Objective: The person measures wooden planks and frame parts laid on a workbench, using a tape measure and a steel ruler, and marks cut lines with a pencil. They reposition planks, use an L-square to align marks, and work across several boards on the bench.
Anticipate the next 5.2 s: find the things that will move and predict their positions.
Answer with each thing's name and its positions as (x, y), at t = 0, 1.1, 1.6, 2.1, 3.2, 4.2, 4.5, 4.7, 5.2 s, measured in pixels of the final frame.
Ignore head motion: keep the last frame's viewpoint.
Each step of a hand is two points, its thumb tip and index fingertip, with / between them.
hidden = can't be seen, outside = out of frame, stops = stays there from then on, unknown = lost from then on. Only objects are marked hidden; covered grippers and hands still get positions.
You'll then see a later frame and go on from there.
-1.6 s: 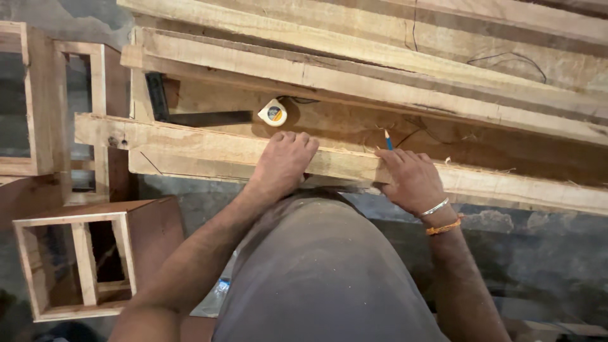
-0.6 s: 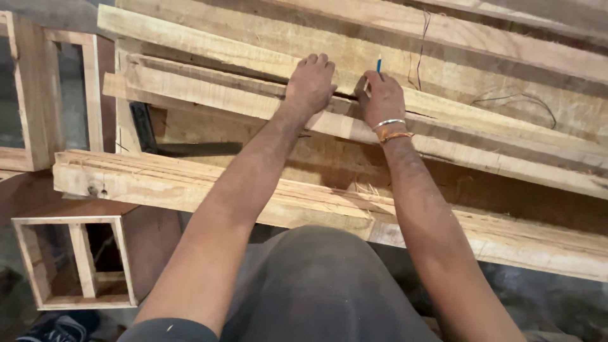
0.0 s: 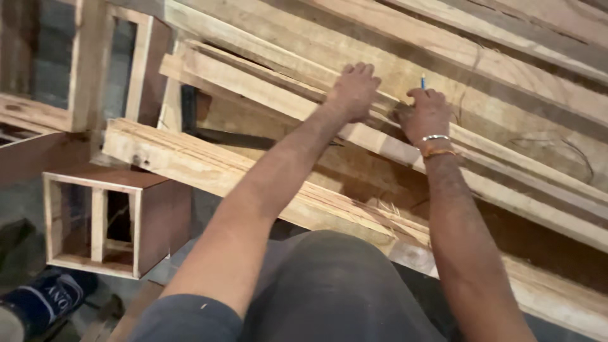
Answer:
blue pencil: (423, 84) (416, 97) (438, 111) (454, 122) (481, 134) (391, 216) (417, 218) (453, 235) (462, 242)
wooden plank with a dark knot: (333, 219) (333, 219) (333, 219) (333, 219) (333, 219) (356, 227) (360, 227) (363, 230) (363, 231)
pale yellow splintery plank: (389, 105) (380, 115) (375, 143) (375, 146) (375, 146) hidden hidden hidden hidden
pale plank with saw marks: (380, 141) (380, 141) (380, 141) (380, 141) (368, 119) (375, 137) stops
left hand: (368, 110)/(374, 86) (354, 100)/(350, 93) (323, 144)/(345, 116) (334, 107)/(339, 93) (268, 88)/(277, 76) (326, 233)/(335, 203) (323, 216)/(332, 208) (318, 218)/(329, 211) (381, 249)/(400, 229)
right hand: (393, 112)/(407, 94) (400, 116)/(406, 117) (405, 153)/(426, 125) (429, 145)/(437, 129) (458, 169)/(469, 151) (370, 256)/(385, 222) (410, 254)/(409, 226) (429, 264)/(430, 242) (437, 272)/(442, 250)

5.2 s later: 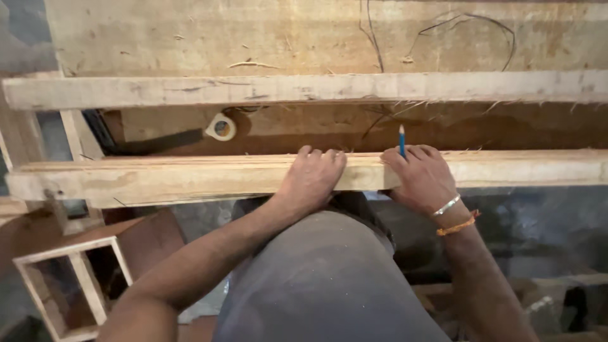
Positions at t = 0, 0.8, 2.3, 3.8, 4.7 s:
blue pencil: (402, 143) (437, 141) (418, 10) (451, 120) (438, 2)
wooden plank with a dark knot: (309, 174) (324, 169) (313, 38) (345, 37) hidden
pinkish wooden plank: hidden hidden (347, 162) (361, 152) (349, 74)
left hand: (333, 184)/(341, 155) (377, 169)/(381, 157) (363, 50)/(377, 14) (359, 148)/(365, 133) (330, 49)/(346, 30)
right hand: (393, 183)/(387, 158) (442, 169)/(427, 154) (416, 48)/(407, 19) (445, 147)/(437, 136) (429, 43)/(425, 25)

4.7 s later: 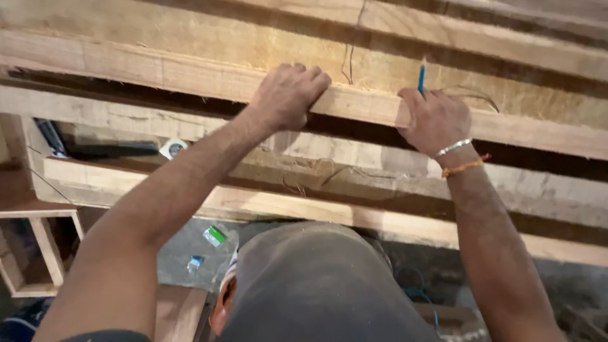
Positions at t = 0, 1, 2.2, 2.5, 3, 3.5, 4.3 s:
blue pencil: (422, 76) (400, 144) (304, 142) (245, 170) (298, 179) (358, 176) (450, 182)
white and blue tape measure: (174, 150) (174, 150) (171, 155) (200, 181) (244, 183) (309, 189) (375, 210)
pinkish wooden plank: (337, 98) (343, 29) stops
left hand: (302, 97)/(322, 83) (289, 157)/(289, 125) (181, 147)/(183, 143) (207, 178)/(211, 162) (248, 184)/(260, 163) (321, 213)/(315, 174) (383, 221)/(383, 191)
right hand: (405, 114)/(404, 96) (365, 172)/(376, 142) (274, 152)/(277, 133) (225, 182)/(226, 176) (274, 184)/(276, 172) (326, 184)/(326, 176) (406, 210)/(425, 207)

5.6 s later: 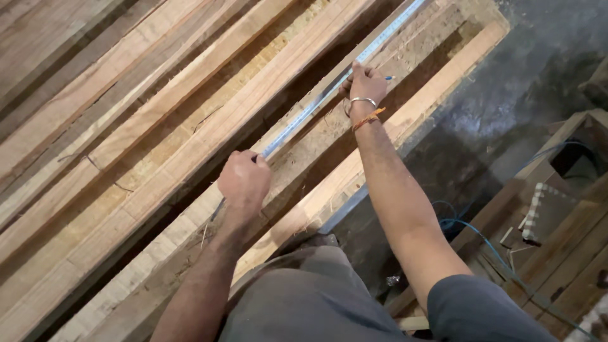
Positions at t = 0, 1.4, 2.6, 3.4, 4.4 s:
blue pencil: (388, 79) (168, 266) outside outside outside
white and blue tape measure: (255, 160) (120, 283) outside outside outside
left hand: (261, 156)/(257, 156) (122, 279)/(126, 278) outside outside outside
right hand: (359, 52)/(355, 68) (162, 261)/(159, 261) outside outside outside

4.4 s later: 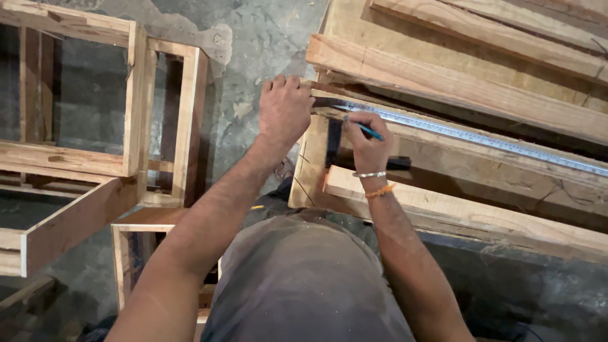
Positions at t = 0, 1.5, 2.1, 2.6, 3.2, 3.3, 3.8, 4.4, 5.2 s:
blue pencil: (366, 130) (348, 115) (348, 115) (348, 115) (349, 114) (350, 113) (349, 112) (367, 147) hidden
white and blue tape measure: (300, 97) (290, 87) (289, 89) (290, 88) (290, 88) (291, 88) (292, 87) (302, 91) (293, 97)
left hand: (312, 101)/(305, 97) (302, 95)/(293, 89) (303, 96)/(295, 88) (301, 96)/(296, 88) (301, 96)/(295, 88) (301, 95)/(295, 87) (304, 94)/(299, 84) (314, 96)/(304, 88) (316, 105)/(304, 93)
right hand: (350, 122)/(351, 119) (333, 105)/(333, 104) (332, 103)/(334, 101) (332, 104)/(331, 102) (331, 103)/(331, 102) (332, 102)/(331, 101) (329, 99)/(328, 96) (360, 129)/(351, 127) (523, 142)/(503, 148)

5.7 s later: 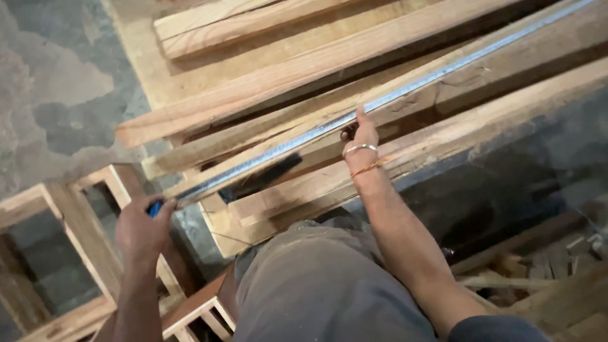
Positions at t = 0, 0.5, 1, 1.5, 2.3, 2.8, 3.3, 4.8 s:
blue pencil: hidden hidden hidden hidden (368, 143) (378, 150) (376, 147) (397, 114)
white and blue tape measure: (154, 208) (164, 215) (182, 222) (212, 222) (221, 197) (246, 176) (229, 179) (265, 153)
pale plank with saw marks: (394, 97) (421, 127) (425, 140) (423, 138) (398, 130) stops
left hand: (173, 201)/(161, 196) (183, 210)/(173, 206) (204, 216)/(191, 210) (223, 217)/(214, 213) (230, 194)/(227, 190) (256, 172)/(256, 172) (248, 178)/(217, 166) (308, 193)/(294, 167)
right hand: (362, 98)/(357, 108) (382, 134)/(377, 140) (396, 143)/(391, 151) (406, 159)/(400, 162) (352, 138)/(356, 132) (365, 144)/(366, 140) (361, 142)/(363, 138) (402, 153)/(396, 130)

